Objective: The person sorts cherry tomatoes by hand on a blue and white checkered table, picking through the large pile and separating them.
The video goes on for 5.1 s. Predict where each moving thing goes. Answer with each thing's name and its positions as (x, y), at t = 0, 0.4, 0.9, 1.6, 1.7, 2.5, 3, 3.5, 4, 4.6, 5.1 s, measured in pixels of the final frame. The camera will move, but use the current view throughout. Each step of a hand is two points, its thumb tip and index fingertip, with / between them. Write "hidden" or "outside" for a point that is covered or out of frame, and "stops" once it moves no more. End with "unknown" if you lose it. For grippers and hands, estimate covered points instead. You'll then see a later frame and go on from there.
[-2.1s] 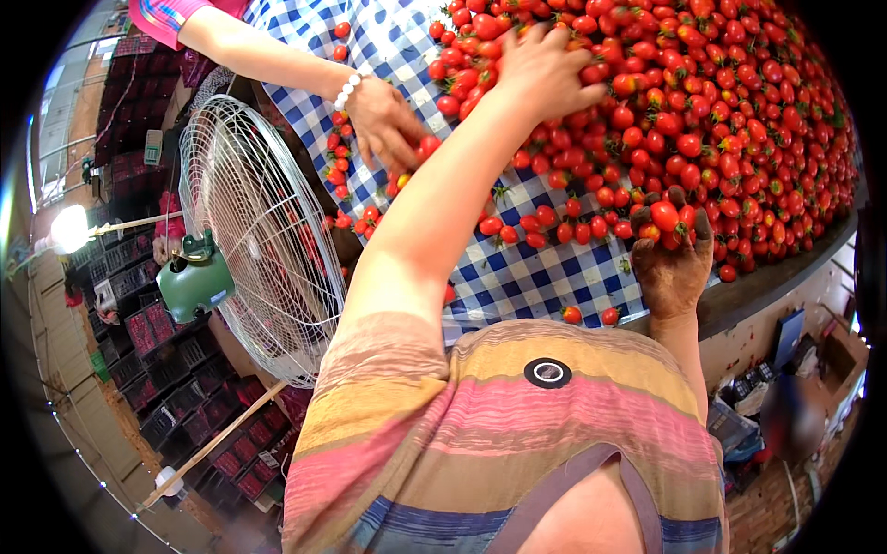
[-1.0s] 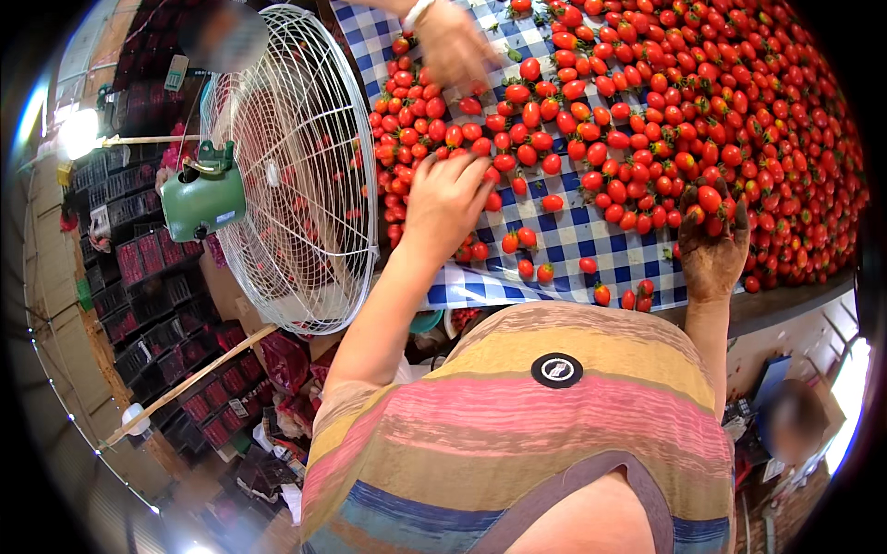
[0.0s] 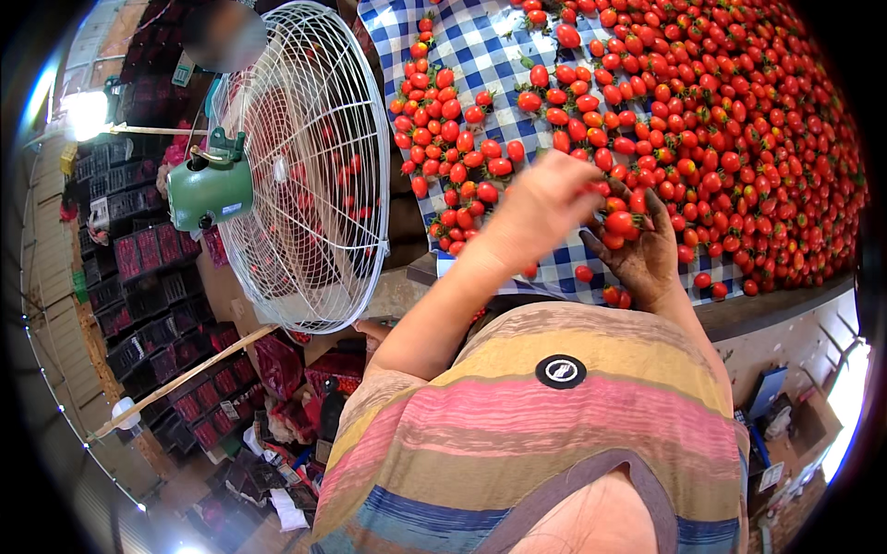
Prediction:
handful of cherry tomatoes: (621, 222) (648, 226) (742, 378) hidden hidden hidden hidden hidden hidden hidden hidden
handful of cherry tomatoes: hidden hidden hidden (667, 247) (656, 253) (651, 218) (654, 222) (682, 211) (737, 231) (757, 242) (753, 237)
left hand: (591, 205)/(587, 171) (510, 196)/(513, 183) (500, 165)/(503, 152) (590, 193)/(595, 154) (569, 174)/(569, 139) (480, 159)/(472, 146) (532, 282)/(531, 270) (451, 181)/(440, 156) (577, 242)/(593, 214) (665, 237)/(694, 200) (609, 166)/(611, 137)
right hand: (651, 190)/(614, 182) (685, 202)/(649, 185) (760, 374)/(756, 350) (700, 239)/(670, 224) (683, 233)/(648, 223) (666, 195)/(644, 187) (675, 195)/(649, 184) (700, 193)/(679, 175) (757, 219)/(746, 201) (773, 231)/(765, 215) (768, 225)/(759, 212)

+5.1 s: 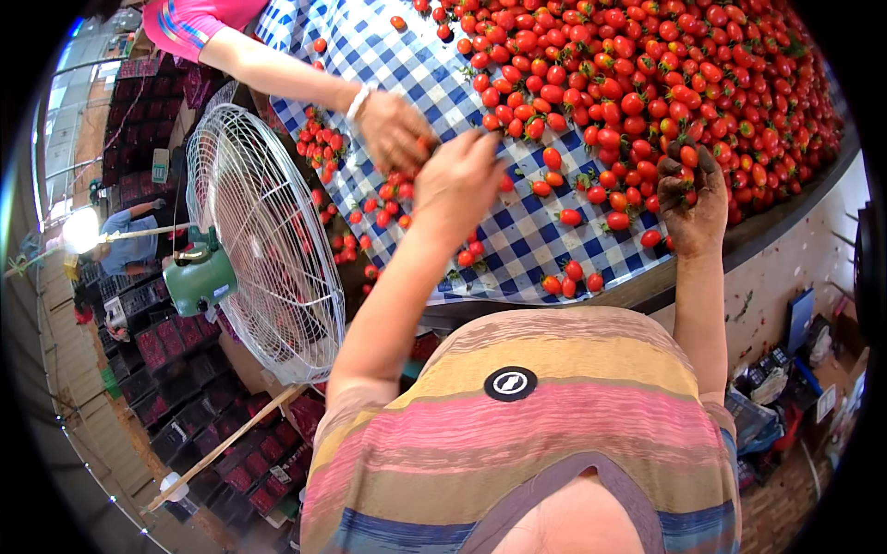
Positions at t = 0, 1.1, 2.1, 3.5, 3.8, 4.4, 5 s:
handful of cherry tomatoes: (689, 170) (611, 181) hidden hidden hidden hidden hidden
left hand: (502, 164)/(494, 136) (549, 114)/(538, 83) (538, 184)/(545, 164) (430, 94)/(406, 66) (440, 173)/(416, 136) (417, 181)/(412, 159) (449, 118)/(430, 89)
right hand: (702, 150)/(686, 140) (639, 147)/(601, 138) (787, 222)/(802, 205) (606, 123)/(609, 71) (502, 217)/(477, 179) (633, 164)/(627, 116) (548, 189)/(540, 170)

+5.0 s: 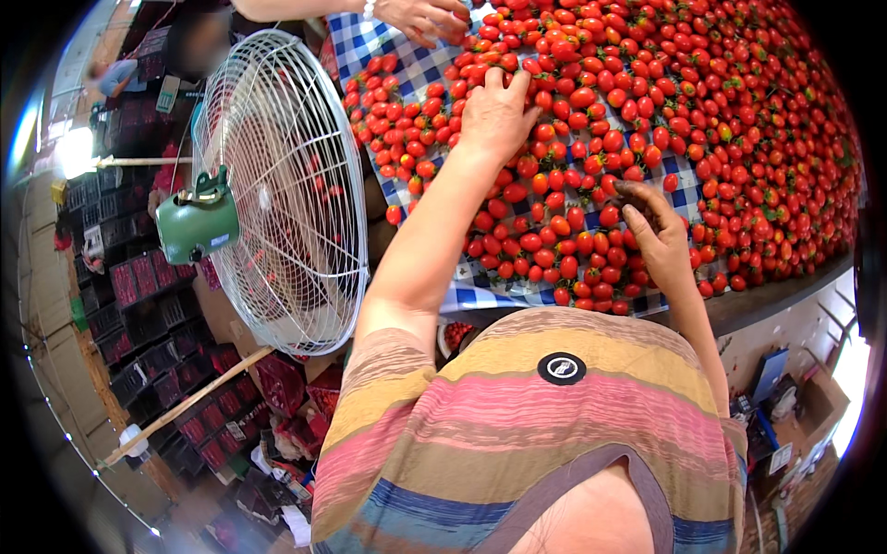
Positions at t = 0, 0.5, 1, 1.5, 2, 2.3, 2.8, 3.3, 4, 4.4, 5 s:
handful of cherry tomatoes: hidden hidden (641, 208) (643, 212) (657, 200) (635, 207) (750, 297) hidden hidden hidden hidden
green cherry tomato: (522, 77) (522, 77) (522, 77) (522, 77) (498, 116) (640, 227) (751, 327) hidden hidden hidden hidden
left hand: (532, 110)/(522, 74) (495, 98)/(493, 78) (577, 131)/(573, 108) (611, 119)/(607, 92) (503, 124)/(502, 101) (627, 211)/(644, 166) (602, 195)/(605, 149) (589, 200)/(595, 172) (668, 105)/(660, 71) (550, 131)/(540, 84) (644, 125)/(661, 107)
right hand: (623, 213)/(618, 191) (621, 198)/(611, 188) (660, 173)/(625, 174) (663, 182)/(631, 172) (678, 177)/(650, 165) (659, 178)/(625, 169) (777, 299)/(768, 268) (748, 350)/(756, 336) (692, 202)/(676, 192) (686, 203)/(674, 194) (672, 204)/(662, 193)

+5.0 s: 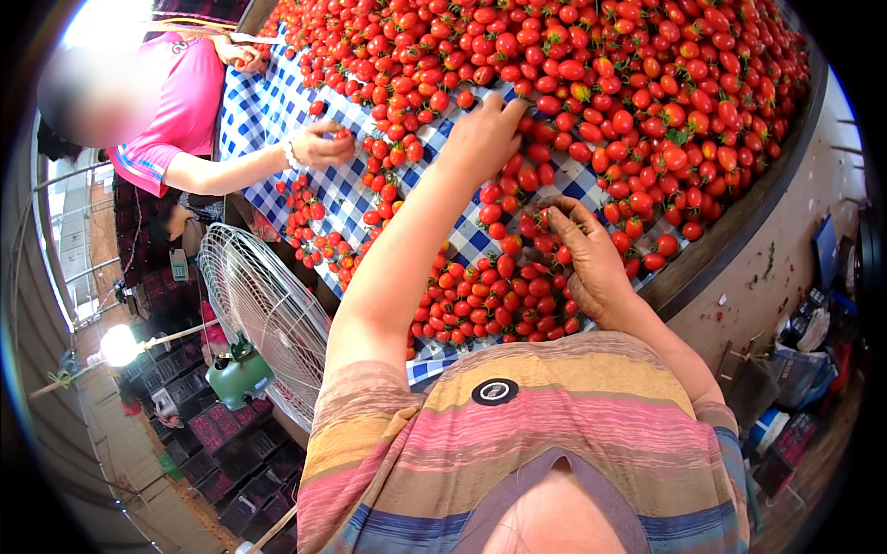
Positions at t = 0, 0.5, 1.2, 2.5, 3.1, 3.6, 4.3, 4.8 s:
handful of cherry tomatoes: (552, 238) (559, 237) (554, 237) (586, 208) hidden hidden hidden hidden
left hand: (513, 140)/(518, 108) (529, 159)/(527, 122) (489, 181)/(485, 168) (468, 259)/(461, 241) (569, 327)/(576, 311) (414, 355)/(405, 333) (421, 271)/(406, 263) (421, 267)/(405, 247)
right hand: (550, 213)/(541, 206) (573, 197)/(542, 195) (563, 202)/(538, 200) (614, 184)/(569, 178) (729, 287)/(742, 278) (687, 188)/(691, 158) (483, 231)/(466, 185) (483, 236)/(473, 223)

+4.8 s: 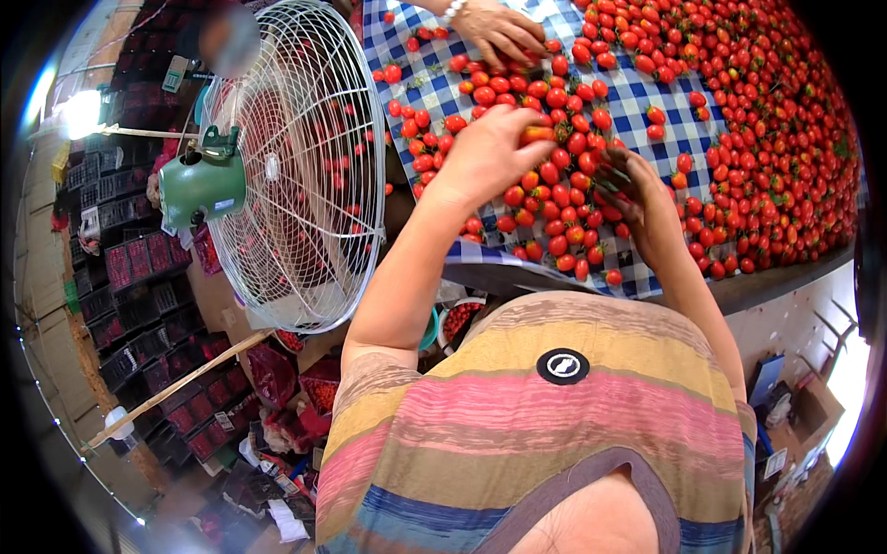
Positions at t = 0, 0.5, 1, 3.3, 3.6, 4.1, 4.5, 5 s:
left hand: (553, 148)/(537, 122) (584, 274)/(596, 256) (549, 132)/(549, 119) (488, 185)/(480, 169) (553, 161)/(553, 139) (575, 245)/(587, 203) (628, 205)/(654, 179) (483, 149)/(473, 107)
right hand: (629, 160)/(610, 146) (711, 146)/(692, 131) (699, 141)/(678, 129) (839, 206)/(839, 207) (791, 166)/(781, 154) (607, 189)/(599, 144) (677, 254)/(681, 185) (584, 199)/(569, 162)

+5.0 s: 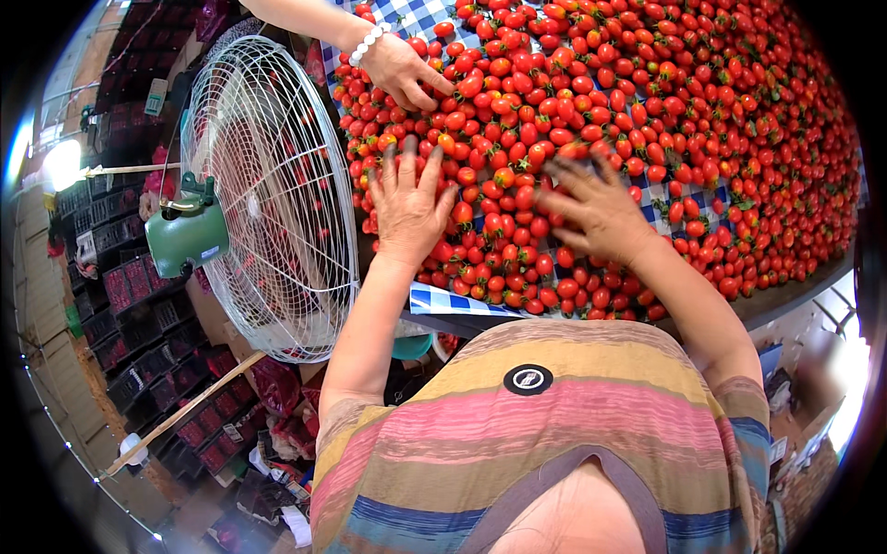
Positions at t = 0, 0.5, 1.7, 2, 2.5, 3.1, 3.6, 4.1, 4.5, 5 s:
handful of cherry tomatoes: hidden hidden (662, 180) (659, 186) (673, 189) (665, 191) (675, 195) (675, 191) (647, 208) (674, 244)
left hand: (451, 188)/(437, 147) (522, 137)/(520, 124) (593, 171)/(598, 156) (658, 170)/(659, 118) (544, 120)/(538, 105) (485, 129)/(477, 103) (524, 136)/(516, 129) (475, 65)/(465, 38) (640, 210)/(654, 181) (476, 266)/(480, 224)
right hand: (556, 232)/(540, 196) (664, 182)/(657, 169) (677, 156)/(659, 148) (681, 159)/(647, 151) (690, 162)/(664, 152) (686, 161)/(650, 155) (700, 163)/(661, 153) (705, 163)/(666, 148) (672, 173)/(633, 164) (708, 227)/(673, 206)

